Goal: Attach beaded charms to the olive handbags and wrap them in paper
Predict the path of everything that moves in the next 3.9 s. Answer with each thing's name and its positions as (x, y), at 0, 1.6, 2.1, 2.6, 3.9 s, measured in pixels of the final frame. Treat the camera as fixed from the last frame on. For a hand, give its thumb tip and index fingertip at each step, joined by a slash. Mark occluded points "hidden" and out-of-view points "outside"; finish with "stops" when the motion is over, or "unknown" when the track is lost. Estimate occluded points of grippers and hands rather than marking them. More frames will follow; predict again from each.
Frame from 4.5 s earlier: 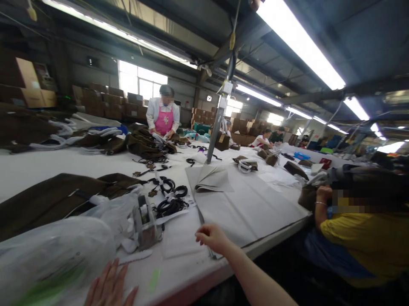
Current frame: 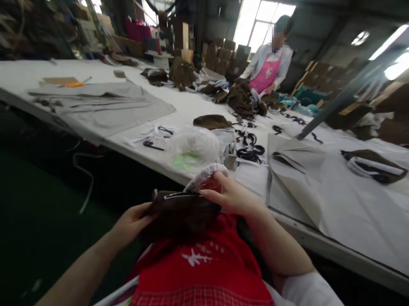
olive handbag with white-wrapped handles: (182, 212) hidden hidden (187, 211) (190, 210)

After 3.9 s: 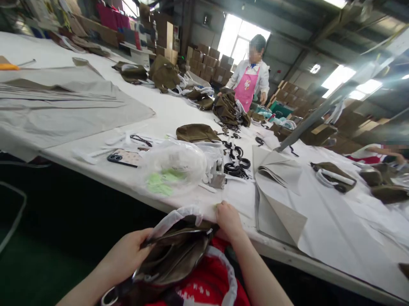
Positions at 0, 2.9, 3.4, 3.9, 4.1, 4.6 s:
olive handbag with white-wrapped handles: (173, 259) (163, 261) (169, 264) (160, 274) (151, 281) (163, 271)
left hand: (164, 243)/(167, 241) (175, 250)/(184, 247) (171, 254)/(176, 255) (168, 262)/(170, 265) (168, 250)/(174, 245) (188, 252)/(185, 259)

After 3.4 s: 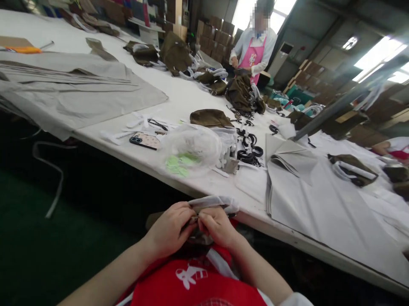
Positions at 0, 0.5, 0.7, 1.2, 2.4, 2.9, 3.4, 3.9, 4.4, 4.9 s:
olive handbag with white-wrapped handles: (192, 231) (184, 238) (175, 244) (186, 236) (205, 223) (208, 211) (195, 227) (185, 240) stops
left hand: (193, 224)/(196, 225) (192, 229)/(193, 232) (189, 221)/(193, 218) (207, 224)/(204, 230) unknown
right hand: (202, 216)/(203, 234) (199, 215)/(198, 223) (190, 220)/(189, 227) (224, 187)/(222, 185) (217, 193)/(215, 197) (220, 202)/(221, 194) (200, 216)/(200, 217) (205, 221)/(202, 229) (204, 224)/(205, 232) (200, 225)/(200, 233)

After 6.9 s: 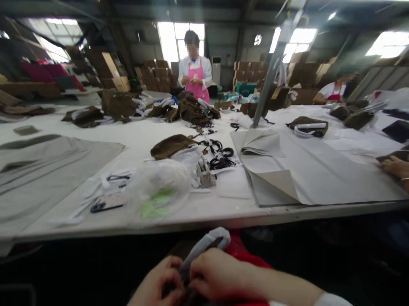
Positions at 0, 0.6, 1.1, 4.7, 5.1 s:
olive handbag with white-wrapped handles: (189, 272) (176, 288) (179, 280) hidden (211, 234)
black coiled cord charm with metal clasp: hidden hidden hidden (227, 160) (229, 179)
left hand: (180, 293)/(178, 298) (178, 294)/(183, 296) (180, 292)/(186, 290) (225, 163)/(221, 161) (224, 182)/(227, 180)
right hand: (195, 286)/(192, 288) (195, 292)/(196, 302) (190, 298)/(194, 297) unknown

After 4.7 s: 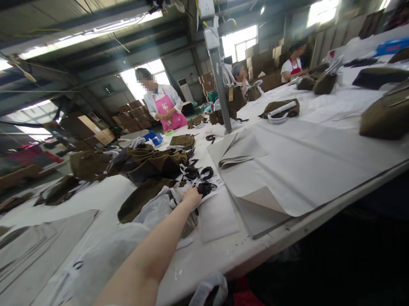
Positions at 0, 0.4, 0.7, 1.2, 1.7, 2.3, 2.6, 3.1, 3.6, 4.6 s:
black coiled cord charm with metal clasp: (204, 189) (200, 228) (184, 279) (163, 274) (155, 280) outside outside outside outside outside
left hand: (203, 195)/(199, 192) (193, 237)/(198, 230) outside/(183, 301) (196, 257)/(196, 254) (168, 276)/(173, 266) outside outside outside outside outside

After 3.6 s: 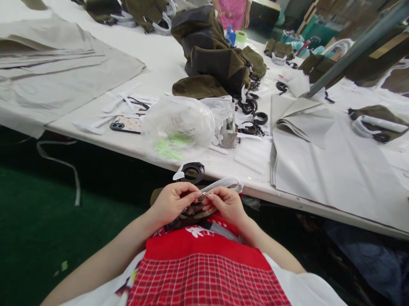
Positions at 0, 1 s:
left hand: (201, 194)/(200, 199) (202, 204)/(200, 212)
right hand: (208, 196)/(207, 200) (204, 210)/(208, 218)

